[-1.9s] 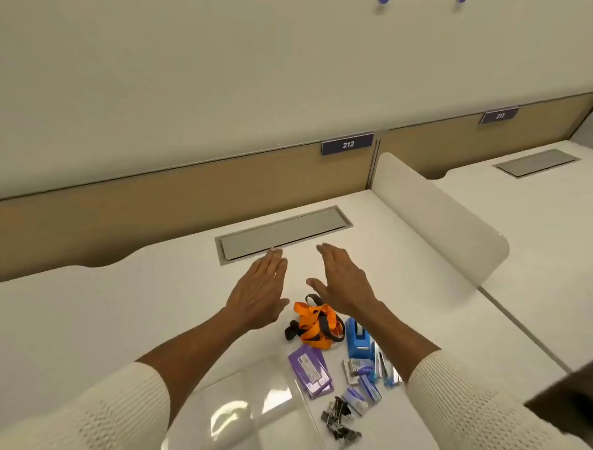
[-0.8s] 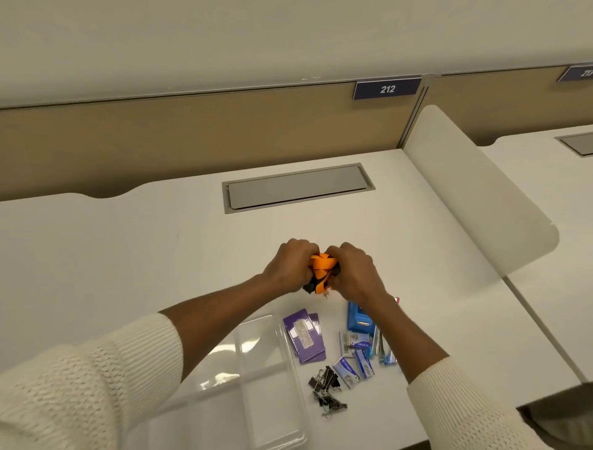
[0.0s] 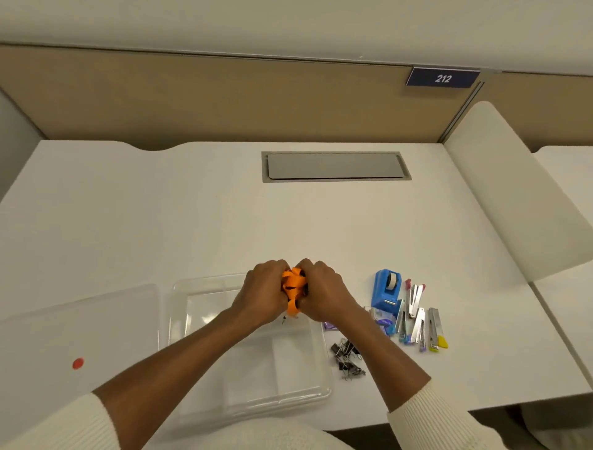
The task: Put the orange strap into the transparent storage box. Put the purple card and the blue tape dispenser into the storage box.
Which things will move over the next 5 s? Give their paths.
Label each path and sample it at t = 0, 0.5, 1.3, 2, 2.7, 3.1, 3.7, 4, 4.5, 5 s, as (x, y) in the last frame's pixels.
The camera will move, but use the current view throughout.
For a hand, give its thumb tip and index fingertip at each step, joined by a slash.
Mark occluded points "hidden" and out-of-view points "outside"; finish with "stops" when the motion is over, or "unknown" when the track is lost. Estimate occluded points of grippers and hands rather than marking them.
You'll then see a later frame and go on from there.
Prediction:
orange and black strap: (294, 289) (292, 297) stops
purple cards: (329, 326) (329, 326) (329, 326) (329, 326) (354, 309) (305, 281) (255, 314) (257, 314) (261, 313) (249, 309)
blue tape dispenser: (386, 290) (386, 290) (386, 290) (386, 290) (385, 281) (362, 271) (293, 355) (285, 355) (291, 362) (300, 377)
left hand: (284, 290)/(284, 286) (288, 315)/(285, 303) (269, 328)/(284, 317) (345, 316)/(339, 284) (348, 324)/(352, 287) (310, 307)/(310, 256) (254, 333)/(268, 289) (259, 336)/(268, 296) (263, 335)/(268, 298) (348, 350)/(358, 323)
right hand: (298, 298)/(298, 278) (300, 308)/(294, 306) (307, 322)/(301, 307) (378, 287)/(401, 265) (375, 292)/(390, 274) (352, 279)/(372, 253) (280, 369)/(293, 334) (276, 396)/(287, 357) (293, 367)/(300, 345) (348, 372)/(377, 352)

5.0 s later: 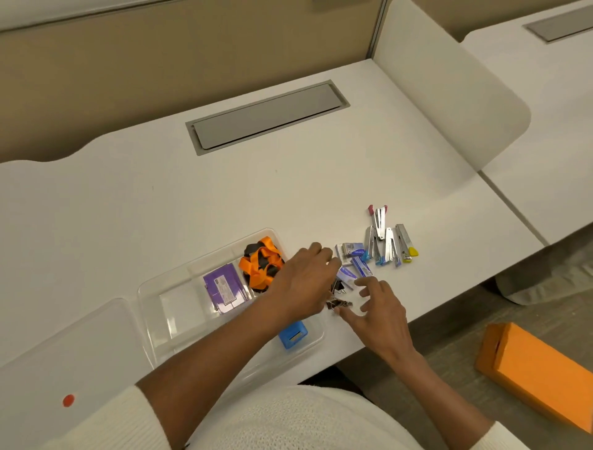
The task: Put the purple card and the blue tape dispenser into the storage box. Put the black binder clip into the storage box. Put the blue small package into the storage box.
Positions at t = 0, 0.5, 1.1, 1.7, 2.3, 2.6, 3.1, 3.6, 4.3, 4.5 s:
bunch of black binder clips: (337, 288) (341, 299) (340, 285) (329, 275) (318, 265) (248, 308) (245, 341) (245, 356) stops
few black binder clips: (339, 303) (341, 306) (341, 292) (347, 297) (359, 294) (330, 290) (270, 328) (268, 337) (265, 348) (265, 348)
left hand: (328, 290)/(330, 262) (331, 303)/(341, 269) (328, 296)/(339, 275) (330, 291)/(338, 275) (321, 272)/(321, 260) (259, 313)/(256, 298) (252, 358)/(244, 328) (249, 341)/(242, 326) (344, 262)/(347, 233) (355, 271)/(357, 241)
right hand: (335, 308)/(356, 281) (326, 314)/(341, 284) (327, 298)/(335, 279) (335, 301)/(340, 290) (347, 297)/(351, 291) (317, 294)/(319, 288) (252, 338)/(250, 334) (263, 323)/(262, 319) (345, 289)/(366, 265) (347, 287)/(366, 269)

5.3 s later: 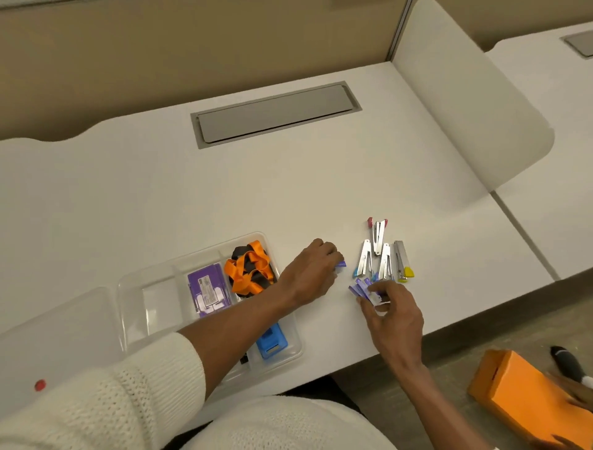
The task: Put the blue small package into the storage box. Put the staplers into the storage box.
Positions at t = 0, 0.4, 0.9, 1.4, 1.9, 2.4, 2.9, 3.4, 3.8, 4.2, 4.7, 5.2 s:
small blue and white packages: (339, 264) (281, 263) (158, 299) stops
small blue and white packages: (366, 290) (315, 265) (195, 294) (163, 300) (171, 281) stops
left hand: (329, 271)/(336, 261) (276, 276)/(275, 256) (155, 315)/(148, 297) (132, 332)/(115, 322) (133, 334)/(115, 327) (260, 288)/(251, 269) (377, 288)/(372, 222) (380, 279)/(378, 243) (360, 269)/(377, 251) (386, 260)/(360, 225) (366, 254)/(366, 231) (358, 247)/(357, 239)
right hand: (358, 300)/(372, 289) (306, 275)/(321, 262) (186, 308)/(201, 292) (151, 313)/(163, 294) (164, 315)/(170, 297) (355, 271)/(374, 255) (380, 261)/(412, 246) (391, 266)/(412, 247) (390, 264)/(414, 247) (388, 265)/(412, 247) (389, 267)/(412, 249) (382, 267)/(401, 244)

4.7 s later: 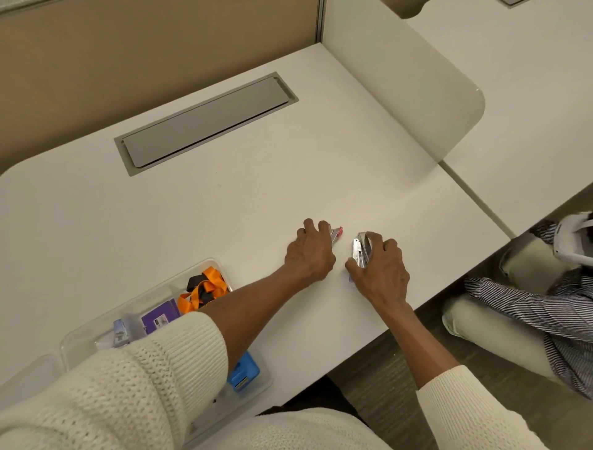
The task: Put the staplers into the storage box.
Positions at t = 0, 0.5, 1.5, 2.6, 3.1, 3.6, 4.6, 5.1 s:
metal staplers with red and blue tips: (335, 236) (328, 237) (124, 337) (132, 415) (113, 422) (122, 419) (127, 403) (127, 403)
metal staplers with yellow and purple tips: (360, 251) (352, 246) (330, 253) (191, 393) (184, 394) (186, 392) (147, 426) (157, 423)
left hand: (325, 254)/(321, 230) (315, 249)/(314, 240) (121, 336)/(131, 322) (106, 449)/(103, 416) (90, 422)/(82, 413) (109, 420)/(105, 426) (80, 440)/(78, 448) (79, 440)/outside
right hand: (350, 263)/(369, 239) (343, 264)/(357, 237) (327, 253)/(322, 241) (160, 415)/(149, 392) (147, 418)/(137, 392) (148, 420)/(142, 393) (118, 448)/(116, 426) (133, 443)/(107, 435)

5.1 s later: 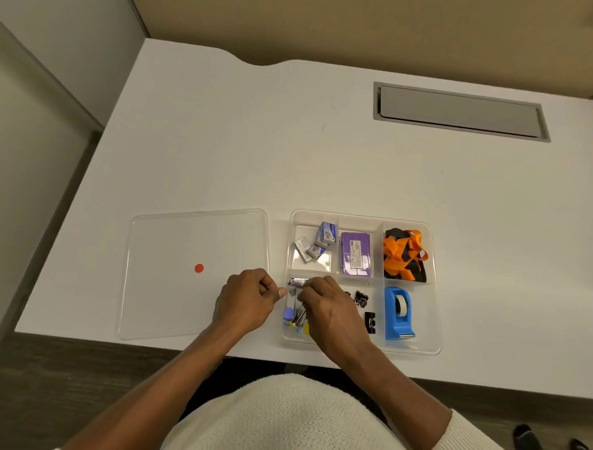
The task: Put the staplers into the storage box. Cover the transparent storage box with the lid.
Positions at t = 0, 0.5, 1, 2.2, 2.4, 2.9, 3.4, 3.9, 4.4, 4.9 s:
transparent lid with red dot: (199, 268) (199, 268) (198, 268) (325, 266) (356, 281) (363, 276) (364, 277) (362, 262) stops
left hand: (285, 285)/(273, 291) (194, 256)/(183, 265) (155, 270)/(122, 269) (273, 256)/(240, 243) (306, 277)/(273, 256) (319, 280)/(290, 260) (326, 282)/(284, 251) (325, 267)/(286, 230) (326, 260)/(303, 218) (330, 258)/(301, 218)
right hand: (309, 315)/(299, 297) (254, 286)/(251, 272) (220, 281)/(248, 244) (370, 252)/(400, 228) (404, 273)/(427, 250) (396, 292)/(419, 262) (399, 296)/(423, 259) (388, 281)/(424, 244) (387, 276)/(423, 237) (387, 276)/(421, 238)

